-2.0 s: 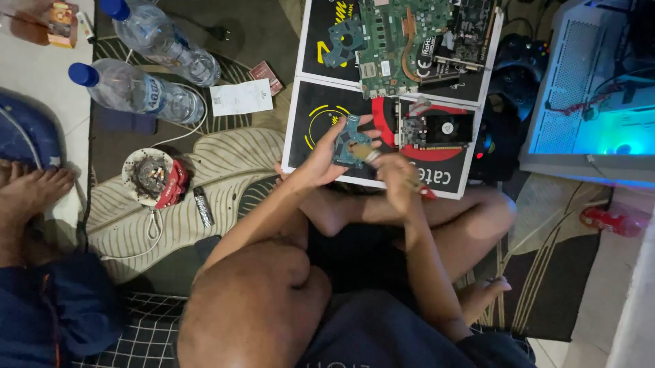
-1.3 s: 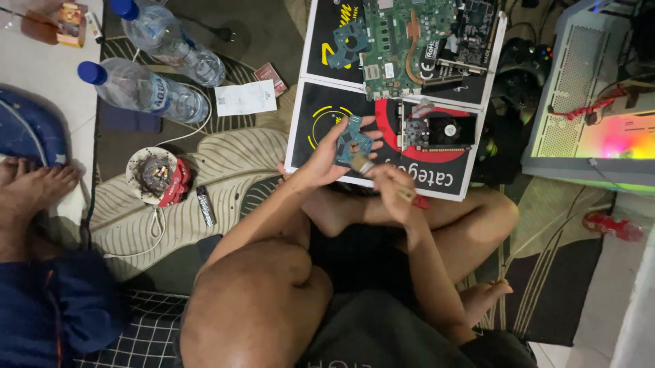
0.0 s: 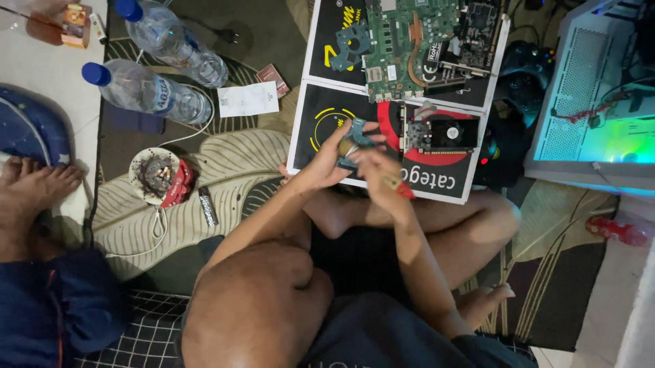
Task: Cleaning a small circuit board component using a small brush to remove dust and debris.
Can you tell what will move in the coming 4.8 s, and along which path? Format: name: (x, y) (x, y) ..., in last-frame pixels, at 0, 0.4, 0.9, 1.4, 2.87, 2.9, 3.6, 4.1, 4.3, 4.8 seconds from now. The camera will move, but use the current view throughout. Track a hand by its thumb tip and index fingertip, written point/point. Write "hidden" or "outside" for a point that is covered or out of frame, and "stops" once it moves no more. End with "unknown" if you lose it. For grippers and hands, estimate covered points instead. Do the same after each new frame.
small blue circuit board: (356, 141) (356, 155) (360, 152) (355, 143) stops
small wooden brush with red tip: (379, 172) (387, 153) (399, 146) (376, 173) (393, 170) (397, 168) (370, 177) (391, 174) (392, 176) (379, 184)
right hand: (364, 159)/(353, 157) (378, 139)/(365, 136) (392, 130)/(378, 129) (358, 162)/(348, 159) (390, 159)/(373, 162) (398, 153)/(379, 159) (354, 161)/(344, 160) (386, 166)/(374, 162) (388, 164)/(373, 164) (366, 170)/(355, 174)

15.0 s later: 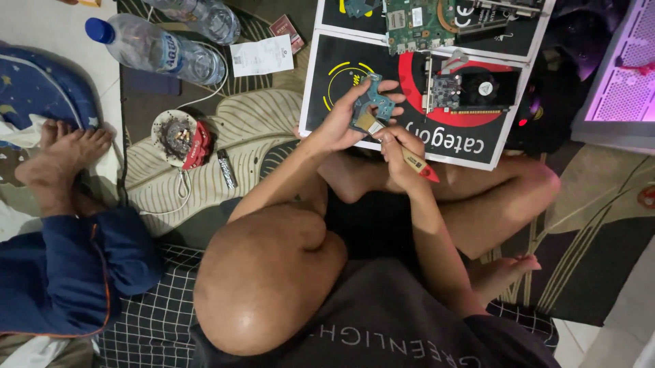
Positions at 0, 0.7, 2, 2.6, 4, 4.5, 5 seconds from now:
small wooden brush with red tip: (399, 150) (399, 150) (398, 132) (401, 128) (404, 121) (393, 135) (392, 146)
left hand: (364, 79)/(393, 82) (364, 82)/(393, 84) (363, 72)/(389, 73) (366, 76)/(389, 71) (368, 79)/(391, 74) (362, 75)/(392, 80) (350, 71)/(390, 83)
right hand: (388, 133)/(376, 137) (388, 133)/(375, 138) (388, 118)/(375, 120) (387, 109)/(375, 106) (386, 110)/(375, 102) (377, 129)/(366, 126) (377, 137)/(363, 133)

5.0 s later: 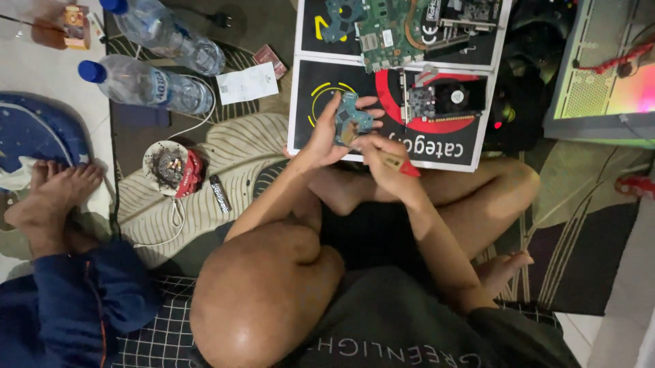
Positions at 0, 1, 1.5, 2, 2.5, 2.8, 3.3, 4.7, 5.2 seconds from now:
small blue circuit board: (352, 119) (342, 111) (347, 111) (344, 105) (339, 105) (342, 101) (347, 101) (352, 104) (360, 107)
small wooden brush with red tip: (381, 155) (376, 144) (376, 125) (370, 118) (379, 124) (388, 114) (388, 119) (399, 116) (396, 121)
left hand: (335, 90)/(373, 97) (354, 104)/(364, 95) (357, 106)/(363, 94) (352, 98)/(358, 84) (349, 96)/(350, 83) (351, 91)/(352, 78) (345, 80)/(361, 74) (355, 89)/(368, 74) (370, 85)/(378, 78)
right hand: (365, 148)/(353, 146) (355, 131)/(349, 132) (613, 114)/outside outside (385, 160)/(401, 104) (372, 108)/(363, 99) (375, 111)/(366, 116) (389, 105)/(376, 104) (384, 110)/(372, 112)

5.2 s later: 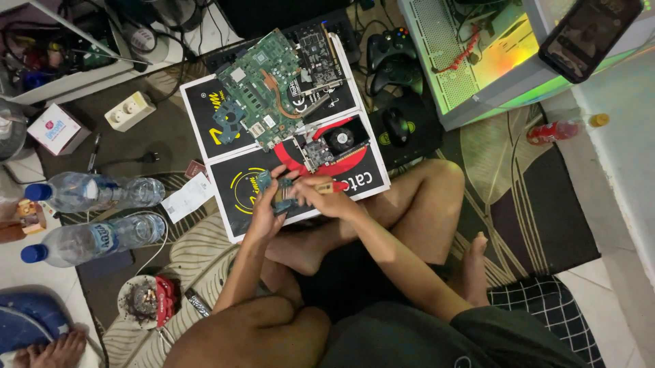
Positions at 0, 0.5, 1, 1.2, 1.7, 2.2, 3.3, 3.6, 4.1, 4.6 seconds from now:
left hand: (275, 175)/(281, 167) (273, 181)/(281, 166) (276, 170)/(280, 171) (274, 180)/(278, 181) (276, 182)/(280, 167) (275, 173)/(280, 169) (275, 178)/(280, 174) (276, 178)/(280, 177) (286, 187)/(280, 164) (282, 185)/(281, 166)
right hand: (298, 187)/(290, 192) (295, 192)/(288, 198) (295, 188)/(289, 197) (303, 174)/(293, 177) (304, 178)/(295, 187) (300, 181)/(295, 191) (306, 176)/(296, 182) (309, 173)/(297, 180) (336, 217)/(321, 164) (573, 32)/(591, 22)

